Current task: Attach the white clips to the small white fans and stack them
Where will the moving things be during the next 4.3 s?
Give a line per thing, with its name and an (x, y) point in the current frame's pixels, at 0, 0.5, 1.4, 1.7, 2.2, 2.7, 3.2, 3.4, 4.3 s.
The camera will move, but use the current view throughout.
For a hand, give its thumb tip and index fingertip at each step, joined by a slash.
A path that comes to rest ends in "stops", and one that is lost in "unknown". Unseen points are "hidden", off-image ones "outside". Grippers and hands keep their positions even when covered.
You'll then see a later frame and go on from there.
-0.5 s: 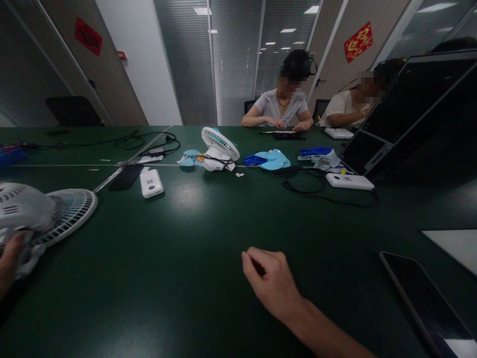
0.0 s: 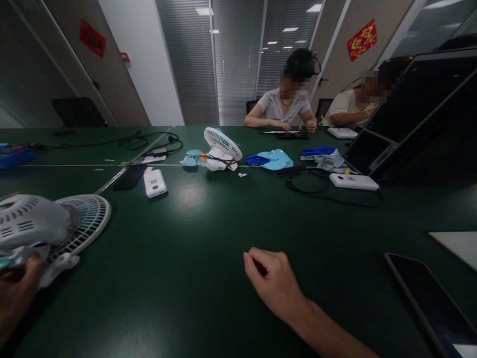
white plastic clip: hidden hidden hidden (217, 308) (221, 306) (223, 306) (221, 301) (215, 279) (210, 270)
light blue screw knob: hidden hidden (231, 300) (226, 298) (221, 291) (232, 288) (267, 236) (265, 242) (254, 257)
right hand: (246, 257)/(253, 278) (244, 260)/(252, 282) (234, 322)/(237, 282) (230, 316)/(228, 289) (236, 297)/(223, 292) (230, 296)/(228, 290) (264, 238)/(264, 232) (260, 243)/(262, 239) (249, 257)/(249, 255)

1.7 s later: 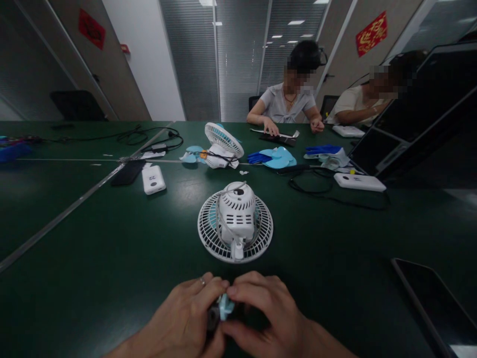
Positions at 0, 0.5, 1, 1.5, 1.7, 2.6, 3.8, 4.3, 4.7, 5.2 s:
white plastic clip: (215, 316) (219, 312) (221, 312) (220, 307) (213, 283) (208, 273) (217, 262) (224, 265) stops
light blue screw knob: (225, 306) (219, 297) (232, 293) (269, 238) (268, 246) (256, 261) (244, 255) (238, 254) stops
left hand: (218, 320)/(228, 290) (207, 306)/(223, 292) (198, 302)/(218, 297) (205, 304)/(229, 293) (213, 276)/(215, 272) (211, 267)/(209, 257) (222, 277)/(219, 250) (225, 284)/(224, 252) stops
right hand: (229, 328)/(227, 298) (235, 303)/(221, 298) (229, 302)/(227, 296) (267, 241)/(267, 234) (262, 246)/(264, 242) (249, 261)/(250, 260) (239, 260)/(240, 255) (235, 260)/(232, 253) (244, 250)/(239, 246) (242, 246)/(243, 267)

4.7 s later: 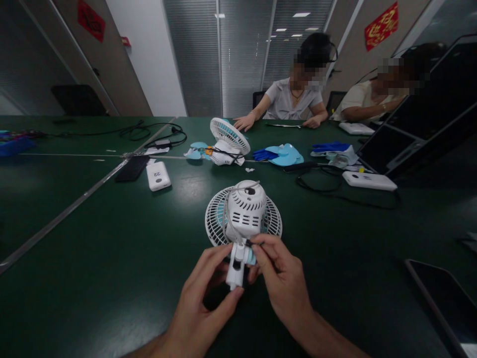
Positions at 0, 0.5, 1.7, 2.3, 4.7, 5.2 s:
right hand: (255, 250)/(250, 246) (254, 246)/(254, 267) (252, 262)/(247, 249) (253, 263)/(248, 255) (249, 259)/(254, 287) (249, 261)/(254, 288)

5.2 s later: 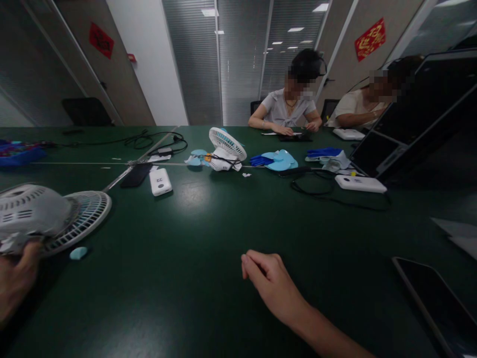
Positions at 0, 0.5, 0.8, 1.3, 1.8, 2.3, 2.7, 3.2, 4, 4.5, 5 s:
small white fan: hidden (98, 221) (161, 219) (254, 221) stops
white plastic clip: hidden (84, 247) (152, 249) (246, 259) (206, 279) (212, 258) (210, 264) (228, 269) (234, 262) (228, 255) (228, 255)
light blue screw knob: (78, 254) hidden hidden hidden hidden (238, 275) (225, 286) (269, 257) (263, 268) (251, 267) (252, 267)
right hand: (243, 258)/(248, 283) (241, 261)/(245, 284) (231, 289)/(226, 293) (260, 261)/(254, 265) (238, 287)/(229, 270) (243, 291)/(228, 278) (238, 302)/(223, 289) (269, 263)/(266, 258) (259, 271)/(255, 271) (255, 272)/(246, 262) (253, 272)/(245, 264)

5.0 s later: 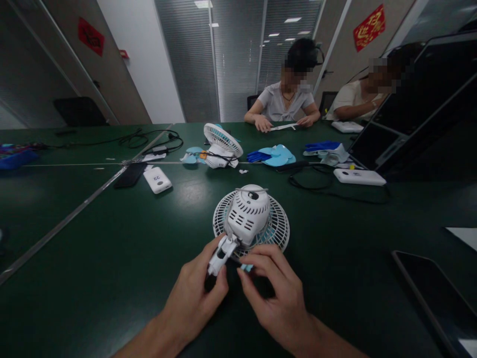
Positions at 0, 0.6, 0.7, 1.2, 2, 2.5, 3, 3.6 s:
light blue screw knob: (247, 266) (243, 256) (242, 255) stops
left hand: (222, 267)/(228, 240) (231, 275)/(233, 240) (230, 273)/(231, 238) (225, 268)/(228, 239) stops
right hand: (247, 271)/(239, 264) (248, 252)/(242, 247) (249, 260)/(242, 247) (242, 260)/(241, 255) (242, 257)/(240, 259) (241, 262)/(240, 264) (239, 256)/(238, 265) (242, 251)/(237, 268)

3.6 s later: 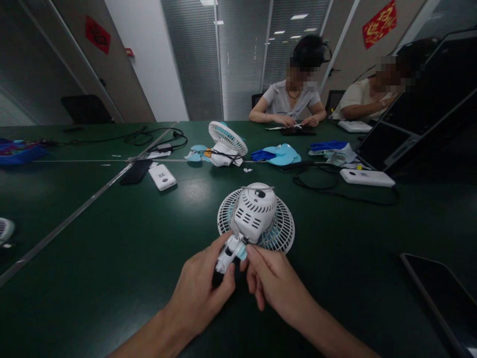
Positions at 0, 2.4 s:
small white fan: (256, 217) (19, 219)
white plastic clip: (229, 254) outside
light blue screw knob: (242, 253) outside
left hand: (229, 265)/(235, 236) (118, 198)/(109, 180)
right hand: (248, 249)/(242, 266) (259, 247)/(256, 268)

